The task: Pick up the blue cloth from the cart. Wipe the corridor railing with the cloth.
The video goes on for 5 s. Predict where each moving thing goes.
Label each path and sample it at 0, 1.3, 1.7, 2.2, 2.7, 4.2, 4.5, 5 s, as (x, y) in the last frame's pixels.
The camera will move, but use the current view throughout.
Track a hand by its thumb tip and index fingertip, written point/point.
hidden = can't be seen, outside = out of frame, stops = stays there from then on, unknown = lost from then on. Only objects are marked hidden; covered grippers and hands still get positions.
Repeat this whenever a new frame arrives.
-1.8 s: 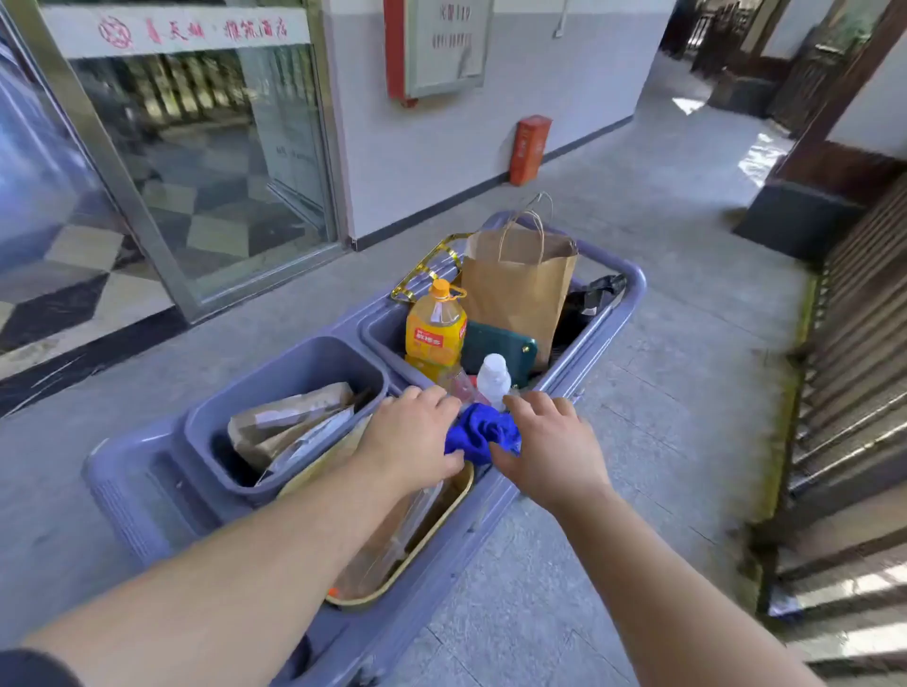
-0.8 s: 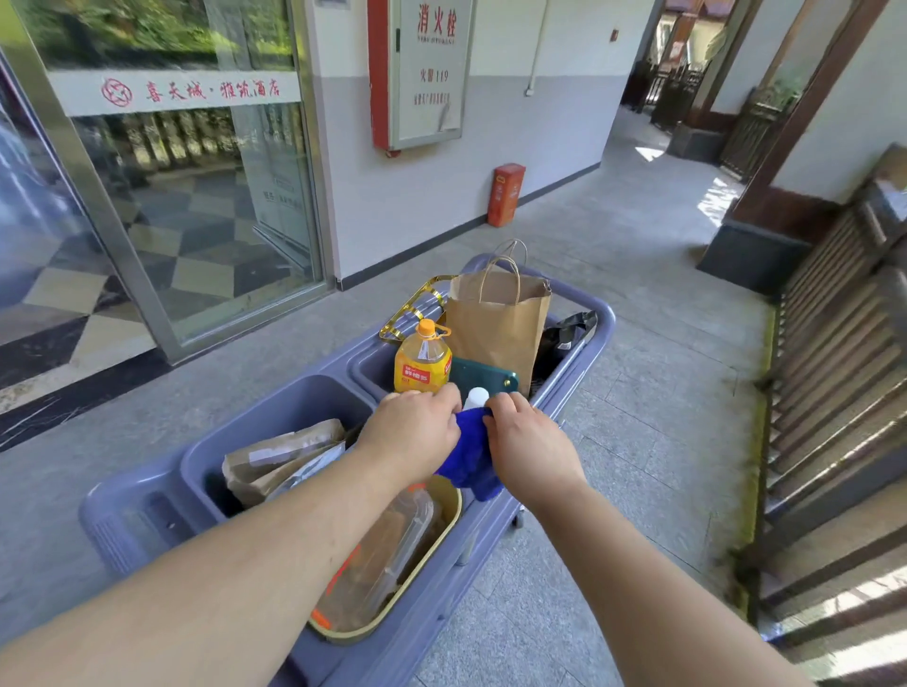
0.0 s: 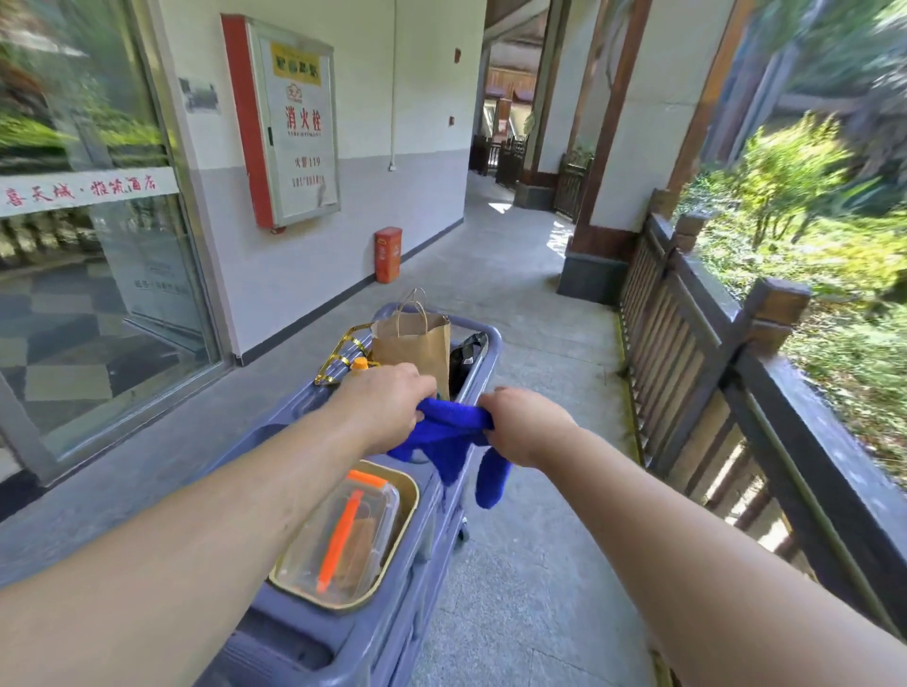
blue cloth: (453, 436) outside outside outside outside outside outside outside
left hand: (423, 410)/(424, 405) outside outside outside outside outside outside outside
right hand: (492, 428)/(488, 424) outside outside outside outside outside outside outside

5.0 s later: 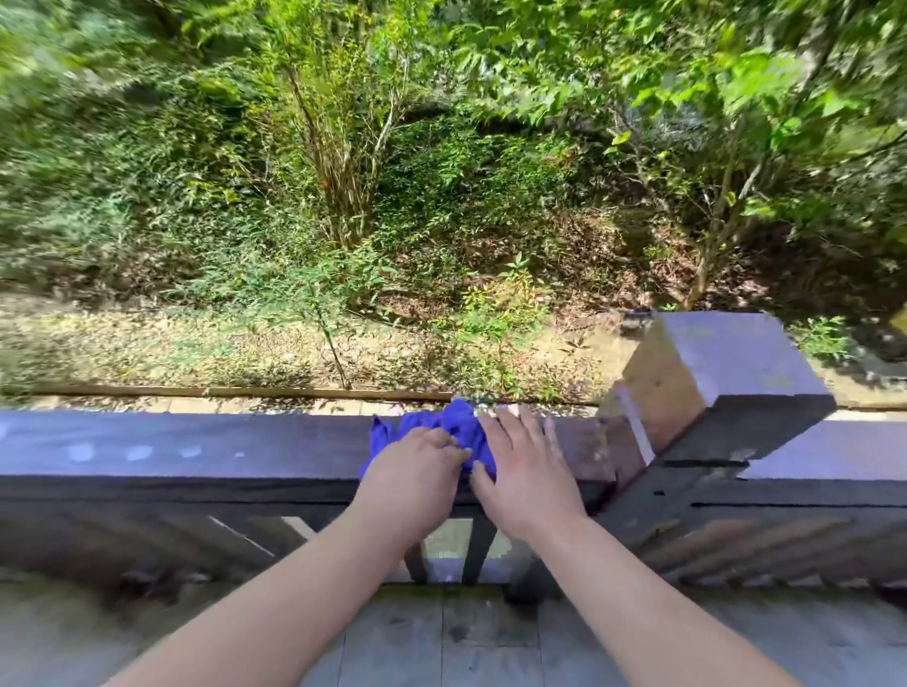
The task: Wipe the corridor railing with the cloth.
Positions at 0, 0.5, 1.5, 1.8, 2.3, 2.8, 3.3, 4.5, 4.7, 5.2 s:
blue cloth: (439, 429) (308, 430) (297, 435) (206, 433) (21, 442) (10, 437) outside outside outside outside
left hand: (456, 467)/(467, 455) (319, 500)/(323, 477) (305, 459)/(323, 445) (200, 462)/(225, 445) outside/(21, 456) outside/(18, 456) outside/(13, 452) outside outside outside
right hand: (474, 460)/(485, 411) (322, 489)/(365, 398) (329, 492)/(377, 406) (236, 499)/(293, 402) (113, 493)/(174, 399) (105, 495)/(180, 417) (3, 489)/(89, 421) outside outside outside

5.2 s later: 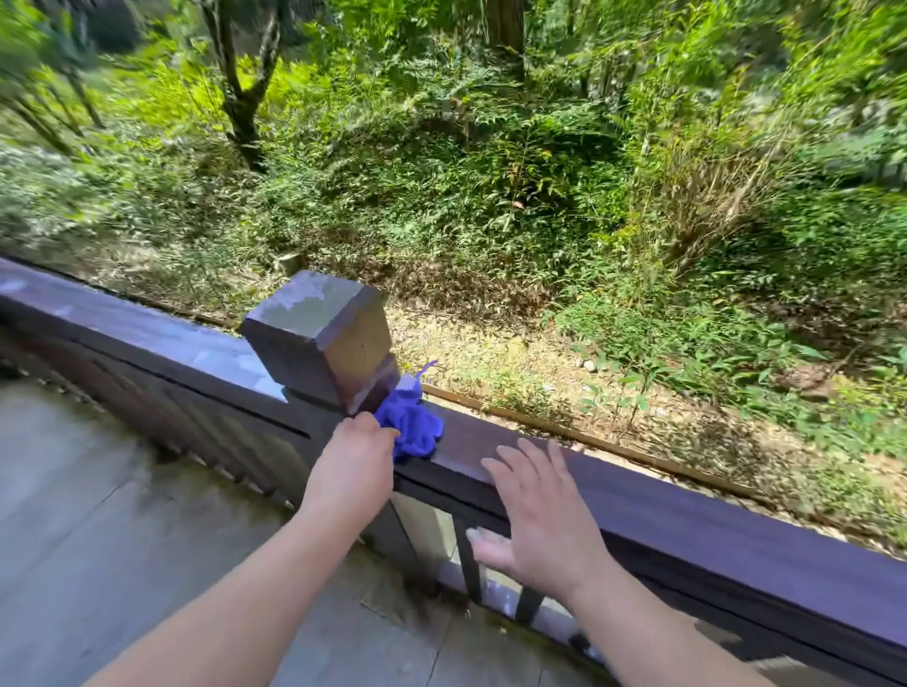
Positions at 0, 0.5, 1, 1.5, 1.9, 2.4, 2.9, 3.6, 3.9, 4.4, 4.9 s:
blue cloth: (407, 421) (257, 422) (256, 360) (272, 357) (253, 348) (232, 344) (217, 348) (154, 328) (113, 315) (69, 308) (59, 296)
left hand: (372, 459)/(385, 452) (220, 393)/(236, 385) (285, 371)/(299, 366) (284, 383)/(297, 378) (245, 373)/(253, 375) (240, 363)/(241, 362) (214, 359)/(224, 357) (148, 341)/(156, 337) (110, 329)/(121, 328) (63, 320)/(70, 314) (44, 304)/(53, 303)
right hand: (472, 536)/(490, 468) (254, 535)/(273, 482) (217, 447)/(265, 410) (219, 440)/(242, 402) (209, 389)/(248, 351) (235, 389)/(301, 343) (226, 388)/(296, 341) (140, 363)/(201, 321) (99, 342)/(162, 303) (106, 342)/(163, 309) (106, 341)/(164, 314)

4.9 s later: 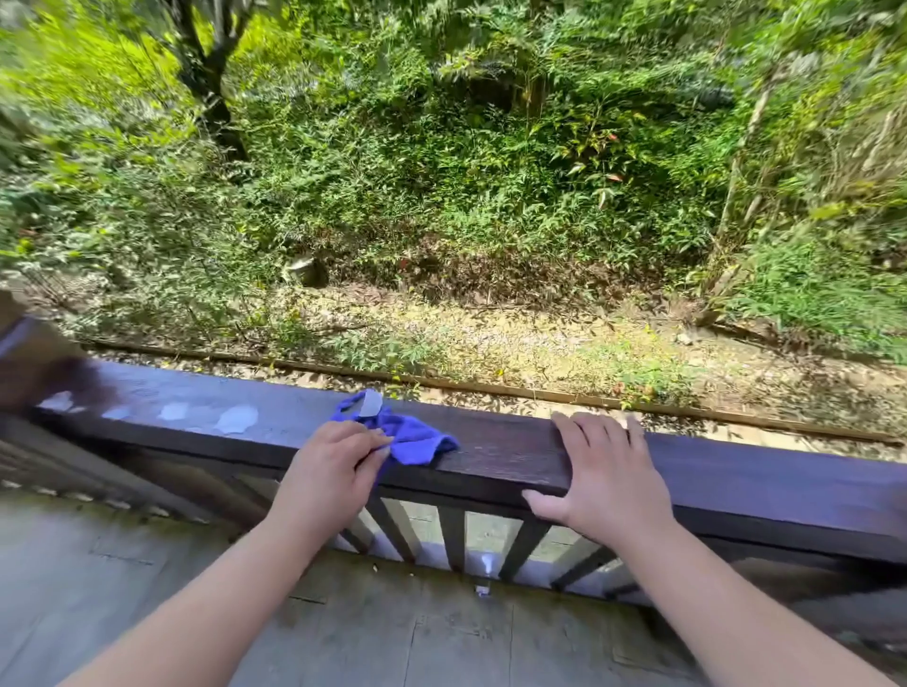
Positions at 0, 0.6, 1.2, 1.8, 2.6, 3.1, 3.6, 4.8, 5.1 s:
blue cloth: (393, 429) (351, 423) (227, 411) (198, 404) (173, 400) (89, 394) (82, 393) (79, 399) (65, 397)
left hand: (381, 451)/(384, 443) (351, 447)/(357, 438) (219, 429)/(227, 421) (190, 424)/(197, 415) (166, 422)/(175, 413) (73, 412)/(81, 401) (66, 415)/(74, 404) (76, 429)/(62, 419) (46, 419)/(58, 411)
right hand: (526, 491)/(560, 422) (346, 481)/(380, 390) (245, 450)/(307, 386) (250, 449)/(310, 388) (190, 449)/(253, 378) (133, 434)/(197, 372) (140, 435)/(199, 374) stops

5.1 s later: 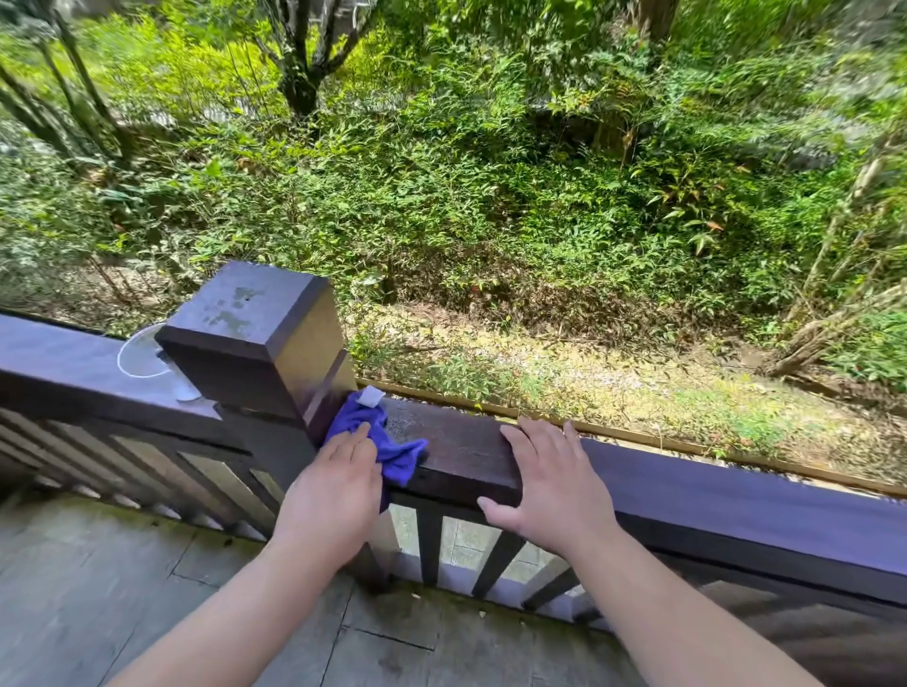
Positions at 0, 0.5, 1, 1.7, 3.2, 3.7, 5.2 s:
blue cloth: (377, 441) (454, 459) (598, 480) (399, 436) (751, 521) (753, 518) outside
left hand: (370, 466)/(363, 454) (520, 488)/(516, 477) (640, 525)/(654, 499) (397, 439)/(367, 406) (845, 554)/(824, 493) (869, 556)/(820, 512) outside
right hand: (480, 497)/(506, 427) (591, 514)/(616, 432) (675, 547)/(679, 456) (444, 502)/(452, 418) (859, 582)/(847, 491) (861, 579)/(854, 485) outside

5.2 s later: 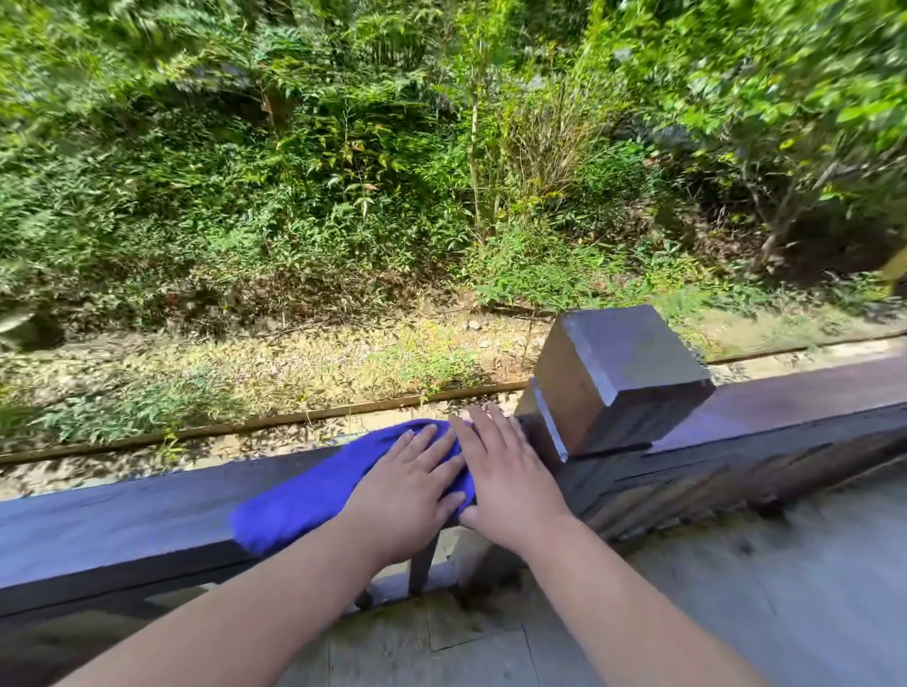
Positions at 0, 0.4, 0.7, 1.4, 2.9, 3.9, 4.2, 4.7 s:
blue cloth: (347, 484) (406, 479) (348, 506) (241, 508) (772, 465) (830, 398) (875, 388) outside
left hand: (464, 488)/(467, 444) (408, 540)/(441, 465) (331, 503)/(329, 476) (199, 519)/(216, 483) (749, 456)/(756, 440) (826, 399)/(815, 378) (871, 382)/(861, 374) outside
right hand: (454, 495)/(456, 411) (450, 504)/(465, 421) (383, 508)/(395, 422) (280, 550)/(298, 444) (771, 476)/(766, 422) (812, 428)/(796, 362) (880, 415)/(855, 352) outside/(896, 346)

